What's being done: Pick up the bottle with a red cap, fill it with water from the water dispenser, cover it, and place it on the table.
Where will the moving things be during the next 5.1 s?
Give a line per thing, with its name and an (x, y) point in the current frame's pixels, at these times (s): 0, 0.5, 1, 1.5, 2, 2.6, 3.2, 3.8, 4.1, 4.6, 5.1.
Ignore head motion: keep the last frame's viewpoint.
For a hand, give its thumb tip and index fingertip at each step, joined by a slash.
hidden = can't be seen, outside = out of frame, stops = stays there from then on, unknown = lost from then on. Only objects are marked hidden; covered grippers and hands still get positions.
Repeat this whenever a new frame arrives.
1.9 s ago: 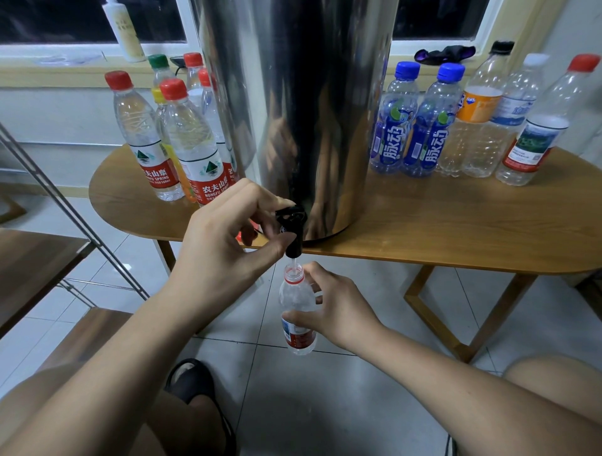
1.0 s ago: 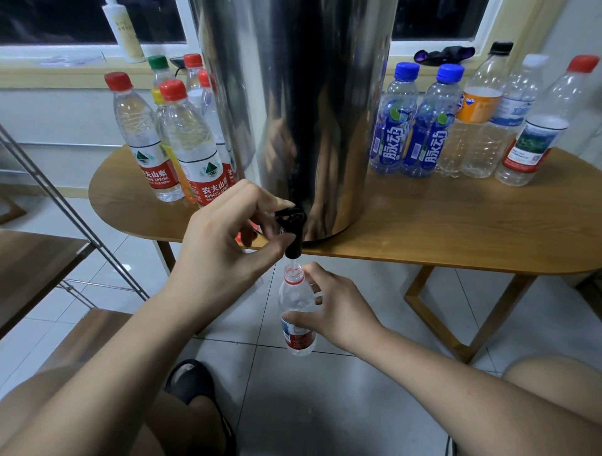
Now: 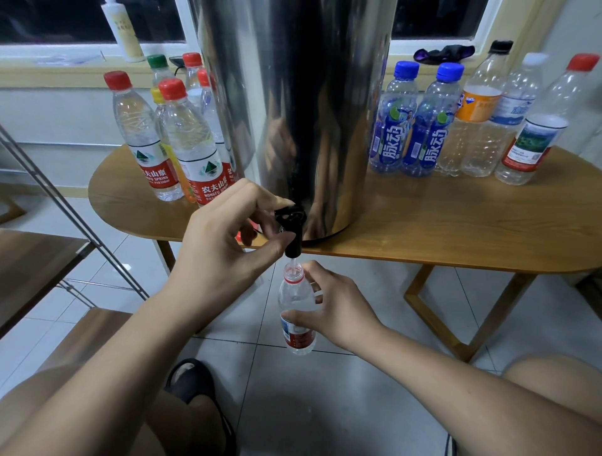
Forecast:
clear plastic bottle with red and white label: (297, 308) (296, 308) (296, 308) (297, 307) (301, 313) (311, 319) (309, 324) (306, 332) (302, 334) (303, 333) (307, 327)
red bottle cap: (240, 236) (240, 236) (240, 236) (240, 236) (244, 231) (278, 275) (311, 281) (303, 293) (297, 291) (298, 293) (305, 288)
left hand: (289, 234)/(283, 214) (288, 234)/(283, 214) (288, 236)/(284, 214) (270, 223)/(266, 196) (250, 239)/(245, 228) (281, 283)/(271, 274) (313, 297)/(308, 278) (308, 316)/(313, 277) (311, 308)/(304, 292) (319, 318)/(299, 293) (312, 302)/(315, 278)
right hand: (281, 311)/(295, 274) (280, 312)/(295, 272) (280, 312)/(295, 270) (285, 310)/(297, 274) (288, 318)/(300, 280) (298, 325)/(309, 283) (298, 333)/(310, 295) (294, 341)/(299, 299) (287, 340)/(298, 301) (289, 342)/(305, 297) (295, 335)/(309, 295)

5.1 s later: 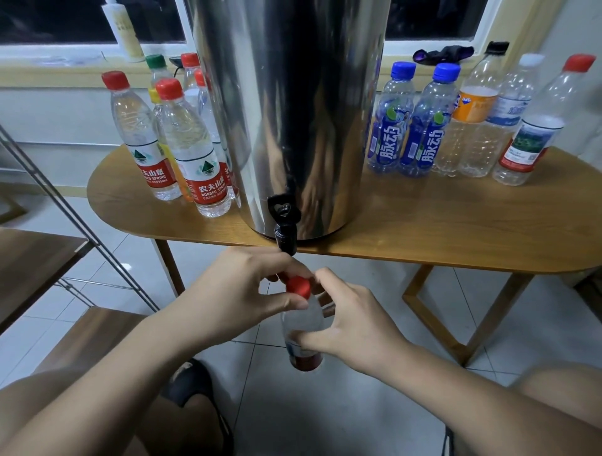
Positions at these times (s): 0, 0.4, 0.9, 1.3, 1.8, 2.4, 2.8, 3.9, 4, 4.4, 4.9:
clear plastic bottle with red and white label: (302, 325) (321, 301) (310, 308) (268, 264) (205, 178) (204, 159) stops
red bottle cap: (298, 287) (336, 249) (333, 256) (270, 192) (186, 118) (184, 92) stops
left hand: (306, 301)/(309, 277) (299, 323)/(295, 283) (318, 333)/(312, 292) (272, 293)/(270, 242) (228, 198)/(201, 169) (224, 176)/(179, 134) (221, 187)/(182, 164) (339, 284)/(332, 283) (345, 285)/(338, 283) (362, 287)/(356, 284) (357, 289)/(352, 285)
right hand: (289, 333)/(304, 294) (315, 303)/(332, 260) (311, 317)/(322, 266) (312, 303)/(321, 264) (310, 303)/(313, 275) (310, 310)/(311, 281) (318, 293)/(320, 272) (506, 178)/(531, 175) (507, 171)/(541, 169) (500, 161)/(553, 152) (503, 168)/(535, 162)

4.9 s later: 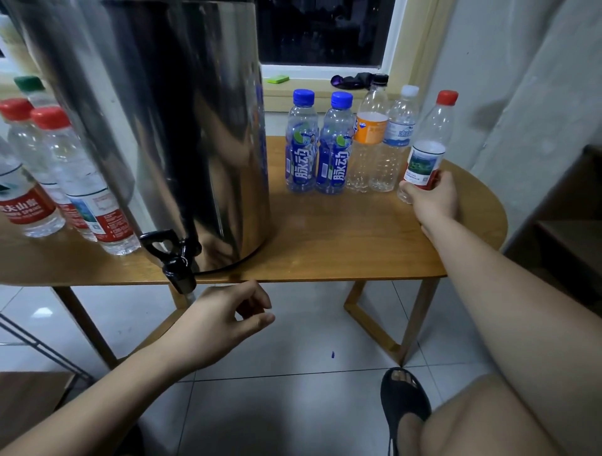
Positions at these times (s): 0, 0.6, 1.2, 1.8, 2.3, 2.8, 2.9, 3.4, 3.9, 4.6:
clear plastic bottle with landscape label: (427, 150) (393, 184) (271, 288) (266, 336) (254, 344) (252, 350) (247, 350) (229, 350) (215, 347) (212, 339)
red bottle cap: (447, 98) (412, 122) (254, 225) (243, 288) (197, 315) (199, 331) (190, 328) (104, 248) (126, 267) (97, 276)
left hand: (271, 315)/(266, 312) (270, 318)/(267, 297) (260, 300)/(241, 246) (245, 306)/(246, 262) (224, 322)/(216, 309) (210, 344)/(220, 317) (207, 344)/(202, 321) (119, 266)/(115, 246) (139, 273)/(131, 250) (152, 256)/(152, 231)
right hand: (402, 183)/(427, 176) (365, 231)/(390, 211) (275, 344)/(283, 296) (262, 360)/(261, 297) (254, 375)/(248, 305) (254, 382)/(244, 311) (249, 384)/(243, 314) (227, 379)/(229, 316) (208, 368)/(220, 312) (207, 362)/(221, 310)

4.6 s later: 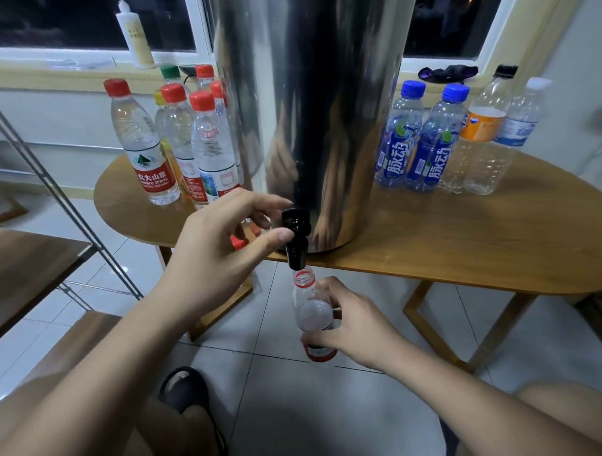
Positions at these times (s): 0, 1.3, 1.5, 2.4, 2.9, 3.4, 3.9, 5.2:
clear plastic bottle with landscape label: (314, 316) (307, 324) (307, 325) stops
black dispenser tap lever: (295, 221) (299, 233) stops
left hand: (284, 231)/(284, 208) (293, 244)/(286, 240) (293, 245)/(286, 241) (293, 242)/(289, 237) stops
right hand: (301, 337)/(313, 291) (292, 341)/(306, 297) (293, 343)/(305, 297) (293, 346)/(306, 303) stops

